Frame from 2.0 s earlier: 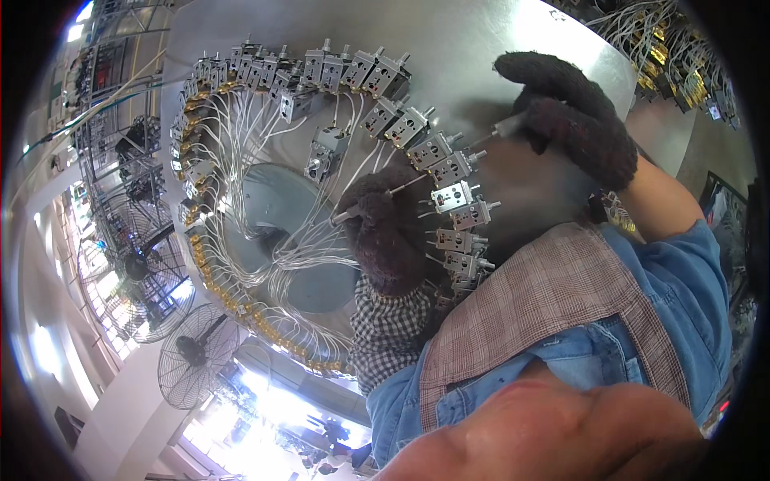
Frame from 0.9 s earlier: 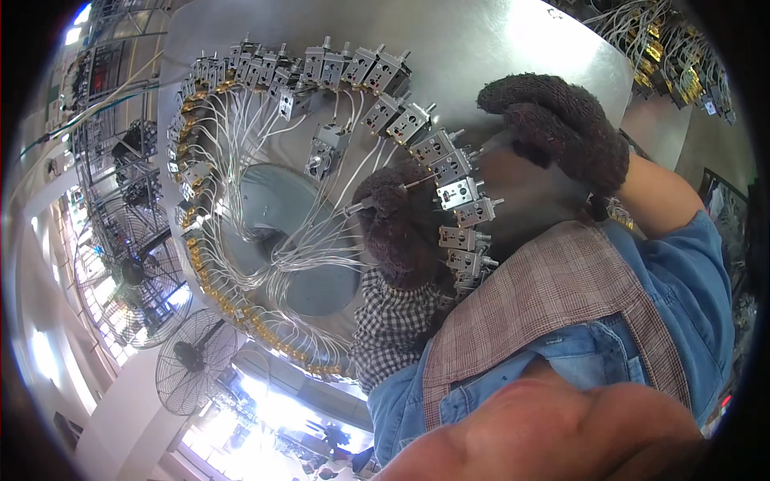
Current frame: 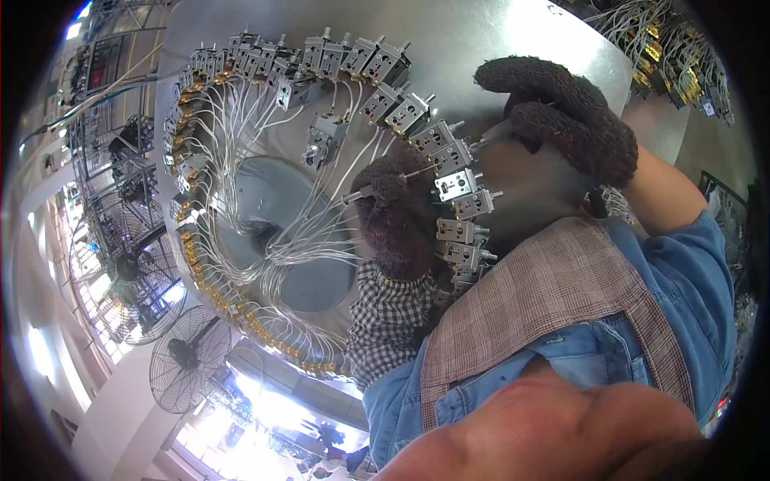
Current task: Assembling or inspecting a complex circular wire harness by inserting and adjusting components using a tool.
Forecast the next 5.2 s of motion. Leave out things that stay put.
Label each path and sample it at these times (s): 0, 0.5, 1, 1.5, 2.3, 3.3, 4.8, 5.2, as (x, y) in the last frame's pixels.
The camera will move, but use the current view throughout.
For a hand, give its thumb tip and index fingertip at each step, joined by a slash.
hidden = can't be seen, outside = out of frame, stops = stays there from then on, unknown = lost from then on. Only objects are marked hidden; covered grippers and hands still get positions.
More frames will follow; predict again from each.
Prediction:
thin metal screwdriver: (387, 184) (388, 183) (387, 183) (388, 199) (381, 198) (381, 207) stops
gray-handled screwdriver: (497, 131) (497, 130) (497, 132) (518, 158) (513, 165) (491, 170) stops
left hand: (381, 200)/(392, 177) (397, 189)/(399, 174) (390, 193)/(396, 176) (385, 201)/(392, 181) (381, 203)/(394, 178) (375, 208)/(383, 185) (370, 206)/(377, 185) (369, 208)/(375, 181)
right hand: (518, 108)/(491, 85) (512, 95)/(491, 92) (517, 105)/(489, 78) (545, 144)/(522, 107) (539, 155)/(515, 117) (520, 162)/(495, 129) (516, 146)/(491, 126) (516, 155)/(490, 124)

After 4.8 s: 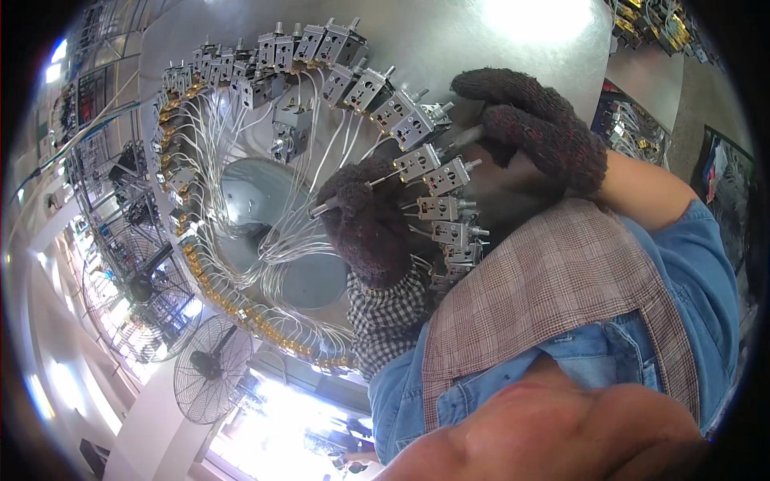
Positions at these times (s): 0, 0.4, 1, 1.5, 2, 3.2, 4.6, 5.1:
thin metal screwdriver: (355, 191) (355, 192) (355, 191) (355, 191) (357, 195) (380, 206) stops
gray-handled screwdriver: (467, 137) (467, 137) (466, 137) (466, 137) (475, 132) (491, 156) (493, 152) (494, 150)
left hand: (345, 195)/(351, 172) (344, 197)/(350, 169) (355, 191)/(351, 172) (347, 195)/(353, 171) (351, 196)/(352, 173) (365, 208)/(385, 182) (381, 204)/(381, 184) (379, 202)/(388, 178)
right hand: (491, 109)/(462, 92) (492, 119)/(461, 90) (492, 134)/(465, 105) (489, 105)/(460, 91) (504, 117)/(474, 80) (520, 152)/(497, 105) (518, 145)/(494, 109) (517, 127)/(491, 109)

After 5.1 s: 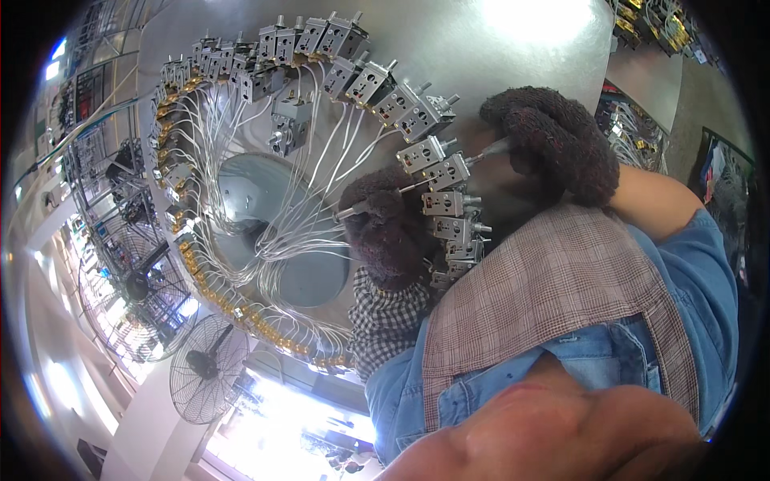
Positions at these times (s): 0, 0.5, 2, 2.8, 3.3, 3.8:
thin metal screwdriver: (381, 197) (379, 196) (383, 179) (335, 150) (342, 168) (347, 176)
gray-handled screwdriver: (497, 147) (497, 146) hidden hidden (442, 131) (473, 119)
left hand: (381, 198)/(390, 175) (387, 198)/(387, 174) (357, 191)/(361, 168) (339, 161)/(338, 141) (335, 169)/(345, 148) (350, 184)/(358, 150)
right hand: (520, 124)/(494, 107) (522, 122)/(495, 111) (476, 175)/(450, 132) (414, 88)/(392, 63) (450, 101)/(426, 65) (503, 107)/(479, 72)

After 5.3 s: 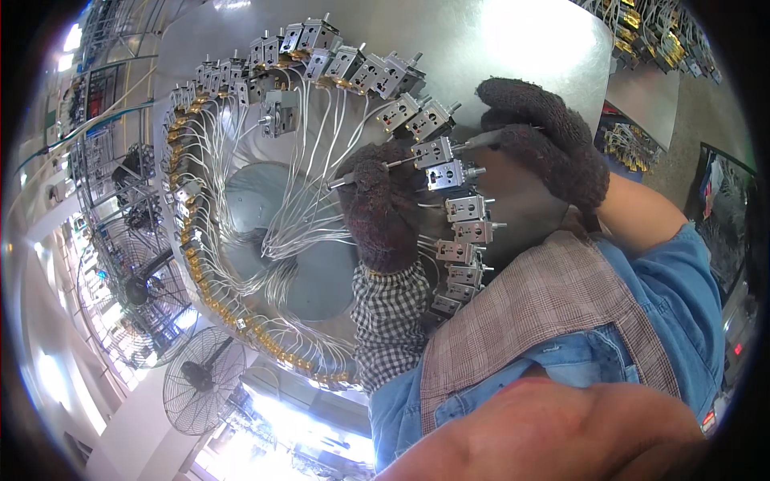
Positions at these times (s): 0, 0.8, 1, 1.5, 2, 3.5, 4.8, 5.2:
thin metal screwdriver: (372, 171) (372, 171) (371, 172) (371, 171) (370, 171) (370, 171) (383, 191) (385, 188)
gray-handled screwdriver: (484, 139) (485, 142) (486, 143) (485, 144) (486, 144) (484, 141) (504, 170) (501, 169)
left hand: (374, 170)/(376, 149) (374, 166)/(385, 152) (373, 170)/(381, 152) (373, 168)/(376, 149) (374, 168)/(379, 151) (377, 172)/(377, 148) (380, 188)/(402, 176) (379, 184)/(397, 168)
right hand: (512, 126)/(492, 97) (511, 124)/(490, 111) (511, 141)/(492, 103) (510, 142)/(491, 103) (512, 144)/(491, 106) (506, 114)/(485, 101) (526, 182)/(507, 130) (522, 177)/(503, 132)

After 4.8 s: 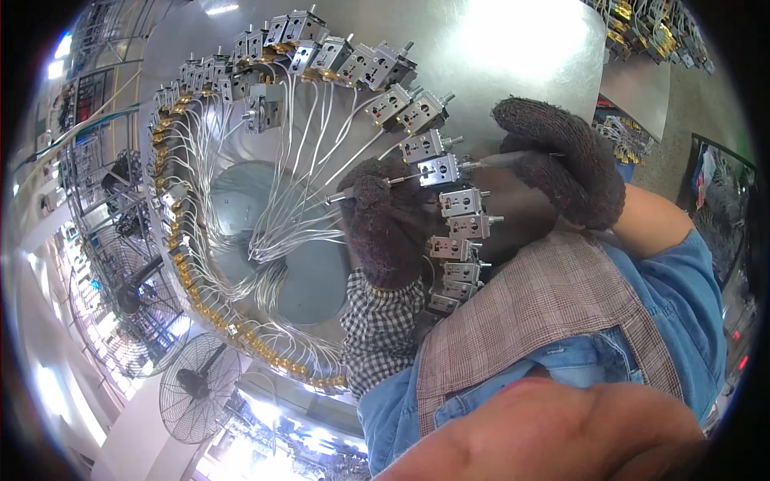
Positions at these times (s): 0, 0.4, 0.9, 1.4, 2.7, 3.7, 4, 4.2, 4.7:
right hand: (525, 172)/(504, 118) (521, 167)/(500, 120) (524, 158)/(508, 121) (528, 160)/(508, 119) (524, 159)/(504, 115) (523, 161)/(501, 111) (523, 157)/(502, 117) (523, 160)/(503, 123) (523, 138)/(500, 121)

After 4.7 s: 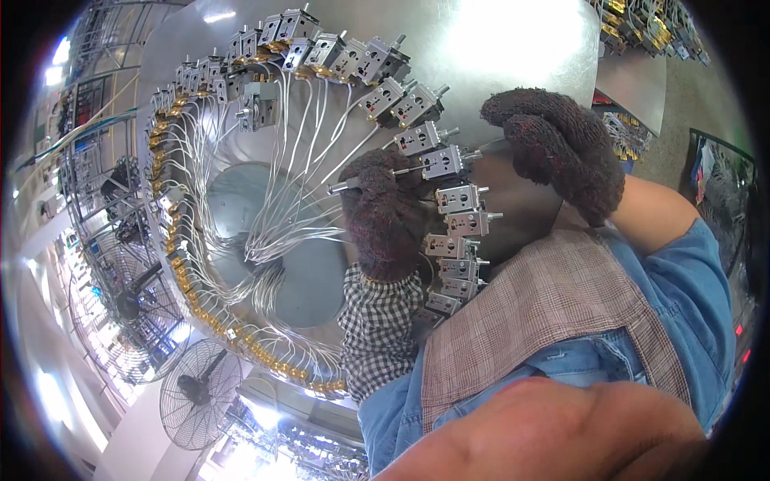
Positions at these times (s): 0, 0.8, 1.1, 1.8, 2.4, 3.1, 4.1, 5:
thin metal screwdriver: (375, 178) (373, 177) (374, 175) (374, 174) (373, 174) (372, 177) (389, 218) (377, 207)
gray-handled screwdriver: (496, 148) (497, 147) (496, 147) (499, 147) (497, 147) (495, 147) (513, 185) (496, 185)
left hand: (375, 172)/(386, 157) (373, 169)/(391, 155) (373, 169)/(384, 154) (389, 169)/(393, 152) (381, 170)/(389, 151) (371, 174)/(384, 156) (388, 225)/(386, 193) (376, 208)/(389, 185)
right hand: (519, 128)/(495, 113) (523, 146)/(500, 107) (521, 138)/(496, 114) (523, 129)/(499, 111) (523, 130)/(499, 115) (519, 131)/(497, 100) (540, 179)/(520, 142) (525, 184)/(504, 152)

